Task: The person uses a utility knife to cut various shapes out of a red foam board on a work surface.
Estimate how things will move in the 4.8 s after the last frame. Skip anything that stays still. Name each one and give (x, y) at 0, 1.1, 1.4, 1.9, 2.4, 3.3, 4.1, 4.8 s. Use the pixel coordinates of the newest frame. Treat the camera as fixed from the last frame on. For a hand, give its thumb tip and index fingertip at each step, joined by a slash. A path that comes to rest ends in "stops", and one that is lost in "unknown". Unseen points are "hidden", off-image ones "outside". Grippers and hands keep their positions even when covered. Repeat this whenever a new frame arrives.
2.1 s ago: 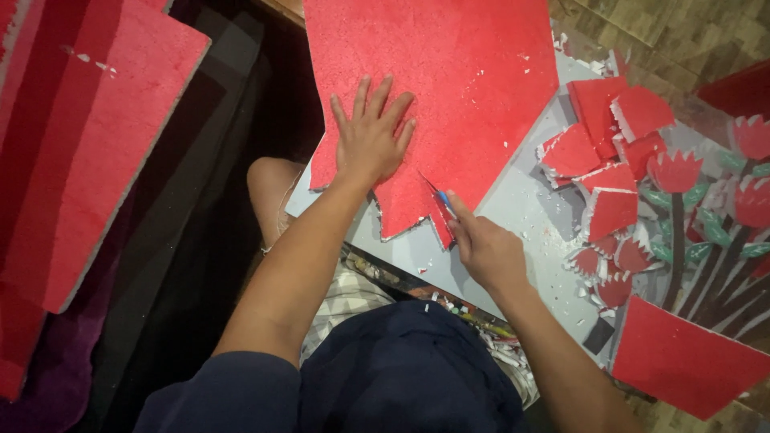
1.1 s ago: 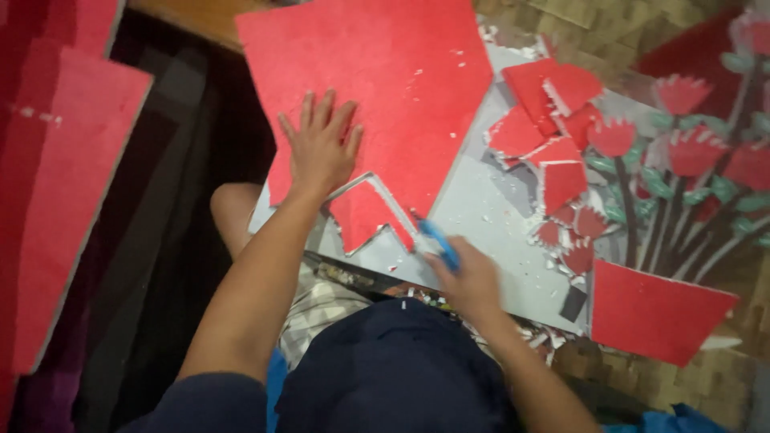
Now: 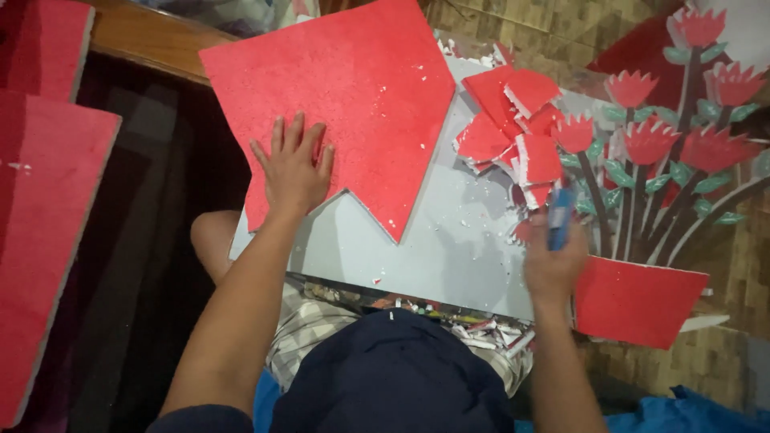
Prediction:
large red foam board: (337, 114) (318, 124) (318, 125) (317, 126) (317, 125) (326, 127) stops
blue utility knife: (559, 216) (398, 207) (391, 206) (377, 195) (374, 198) (401, 225) (425, 245) (388, 218)
left hand: (331, 146)/(324, 129) (313, 157)/(305, 133) (313, 158)/(306, 134) (312, 157)/(306, 135) (314, 158)/(304, 134) (317, 160)/(308, 134) stops
right hand: (535, 216)/(542, 231) (409, 217)/(407, 206) (399, 216)/(401, 206) (391, 203)/(389, 192) (396, 206)/(384, 191) (416, 239)/(412, 221) (442, 268)/(434, 240) (405, 239)/(395, 211)

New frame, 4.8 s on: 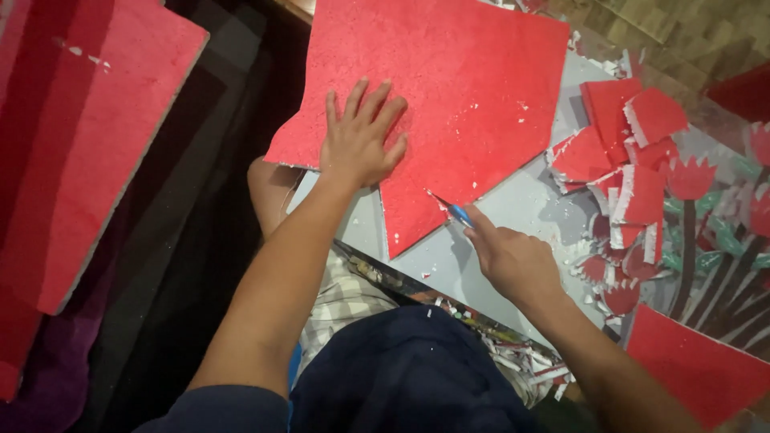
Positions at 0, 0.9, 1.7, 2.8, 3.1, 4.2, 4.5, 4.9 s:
large red foam board: (427, 102) (424, 102) (416, 106) (387, 133) (390, 125) stops
blue utility knife: (460, 214) (507, 264) (516, 265) (535, 263) (535, 263) (494, 181) (491, 173) (493, 155)
left hand: (404, 136)/(402, 104) (404, 138)/(401, 101) (308, 115)/(284, 70) (392, 243)/(391, 230) (465, 144)/(472, 127) (472, 126)/(479, 97) stops
right hand: (471, 241)/(469, 209) (520, 290)/(516, 255) (512, 275)/(503, 268) (531, 270)/(523, 258) (536, 274)/(529, 255) (492, 203)/(504, 169) (489, 202)/(502, 166) (502, 201)/(496, 156)

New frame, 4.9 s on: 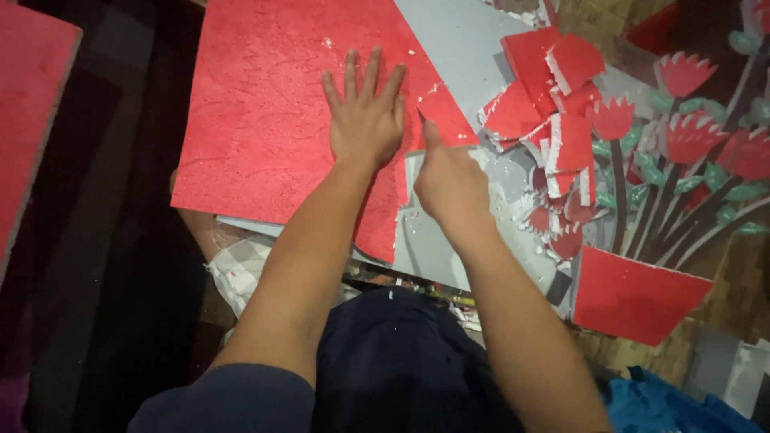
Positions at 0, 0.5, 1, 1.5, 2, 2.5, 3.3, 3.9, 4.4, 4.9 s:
large red foam board: (310, 108) (312, 104) (312, 104) (316, 99) (315, 101) (309, 100) (310, 103) (308, 97) (311, 108) (340, 87)
blue utility knife: (425, 124) (422, 134) (427, 174) (427, 136) (422, 135) (423, 163) (448, 145) (594, 135) (468, 220) (415, 213)
four-sided red foam offcut: hidden hidden hidden (450, 125) (450, 125) (450, 125) (440, 133) (567, 118) (578, 118) (578, 118)
left hand: (401, 97)/(400, 64) (400, 96)/(400, 64) (402, 97)/(401, 63) (402, 96)/(400, 62) (401, 96)/(400, 63) (401, 97)/(401, 63) (396, 97)/(396, 74) (395, 93)/(396, 73) (354, 109)/(333, 65) (378, 89)/(366, 46)
right hand: (441, 169)/(429, 125) (442, 183)/(428, 135) (443, 226)/(434, 178) (432, 177)/(437, 134) (427, 173)/(429, 133) (443, 214)/(431, 161) (434, 169)/(455, 161) (550, 159)/(597, 156) (468, 235)/(466, 224) (416, 228)/(409, 222)

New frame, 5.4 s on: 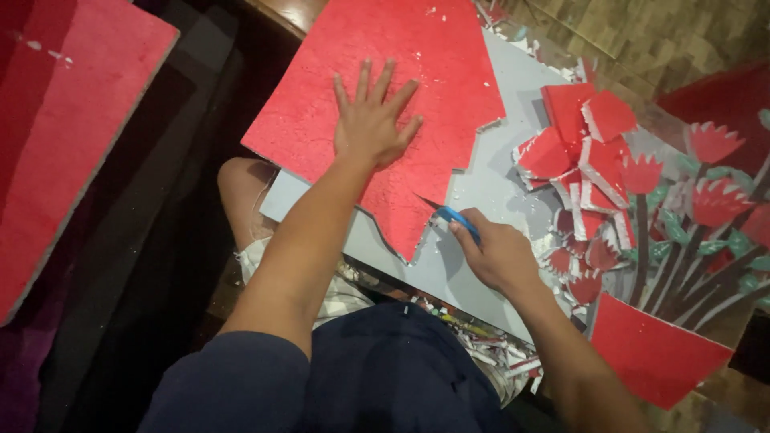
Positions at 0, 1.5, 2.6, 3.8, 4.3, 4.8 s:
large red foam board: (385, 106) (382, 109) (382, 106) (382, 108) (386, 117) (363, 115)
blue utility knife: (455, 219) (438, 219) (435, 214) (541, 303) (655, 356) (563, 265)
left hand: (422, 117)/(414, 78) (420, 118)/(413, 79) (419, 116)/(411, 77) (394, 98)/(386, 60) (302, 113)/(274, 75) (283, 150)/(261, 117)
right hand: (455, 227)/(461, 220) (447, 237)/(462, 229) (436, 230)/(454, 220) (530, 312)/(530, 304) (676, 337)/(687, 317) outside

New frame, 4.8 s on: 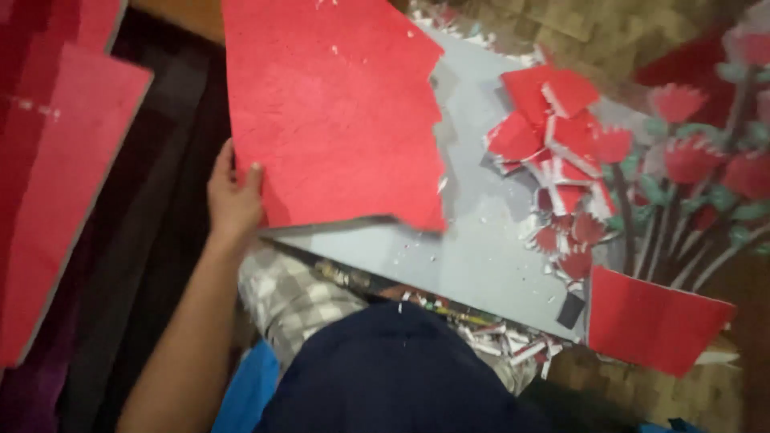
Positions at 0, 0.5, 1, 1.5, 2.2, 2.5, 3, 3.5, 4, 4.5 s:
large red foam board: (334, 114) (329, 87) (337, 90) (348, 81) (351, 85) (353, 88) (356, 98) (356, 98) (354, 89) (352, 89)
blue utility knife: (544, 234) (466, 173) (485, 167) (460, 175) (444, 165) (439, 149) (440, 151) (448, 193) (444, 156) (438, 146)
left hand: (262, 157)/(238, 129) (336, 198)/(304, 158) (416, 149)/(416, 119) (428, 133)/(426, 101) stops
right hand: (725, 85)/(744, 62) (459, 181)/(461, 170) (478, 173)/(476, 164) (459, 193)/(473, 161) (443, 184)/(453, 151) (442, 179)/(447, 147) (449, 183)/(446, 151) (456, 224)/(459, 186) (443, 186)/(452, 150) (453, 191)/(445, 149)

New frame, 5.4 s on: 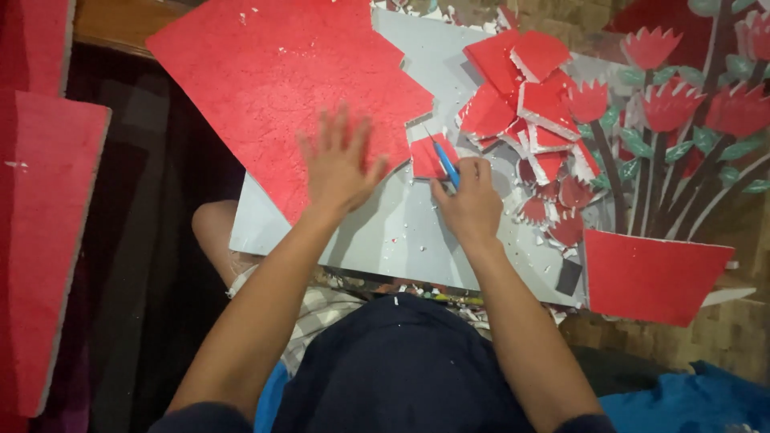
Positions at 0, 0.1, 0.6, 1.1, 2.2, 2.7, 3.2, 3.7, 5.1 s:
large red foam board: (301, 90) (301, 90) (298, 103) (314, 130) (316, 129) (314, 130) (328, 131) (333, 124) (330, 112)
blue utility knife: (446, 165) (449, 166) (566, 149) (613, 128) (420, 174) (433, 160) (436, 137) (445, 111) (379, 34)
small red foam offcut: (431, 158) (430, 160) (531, 121) (577, 111) stops
left hand: (386, 157)/(368, 118) (360, 152)/(333, 117) (258, 159)/(220, 136) (228, 168)/(210, 138) (344, 140)/(341, 116) (344, 139)/(340, 115) (279, 153)/(248, 127) (292, 152)/(264, 123) (365, 93)/(357, 61)
right hand: (431, 184)/(456, 171) (436, 187)/(459, 175) (535, 159)/(561, 163) (586, 136)/(599, 146) (421, 181)/(419, 168) (431, 167)/(430, 161) (443, 141)/(439, 143) (451, 117)/(448, 117) (386, 52)/(388, 25)

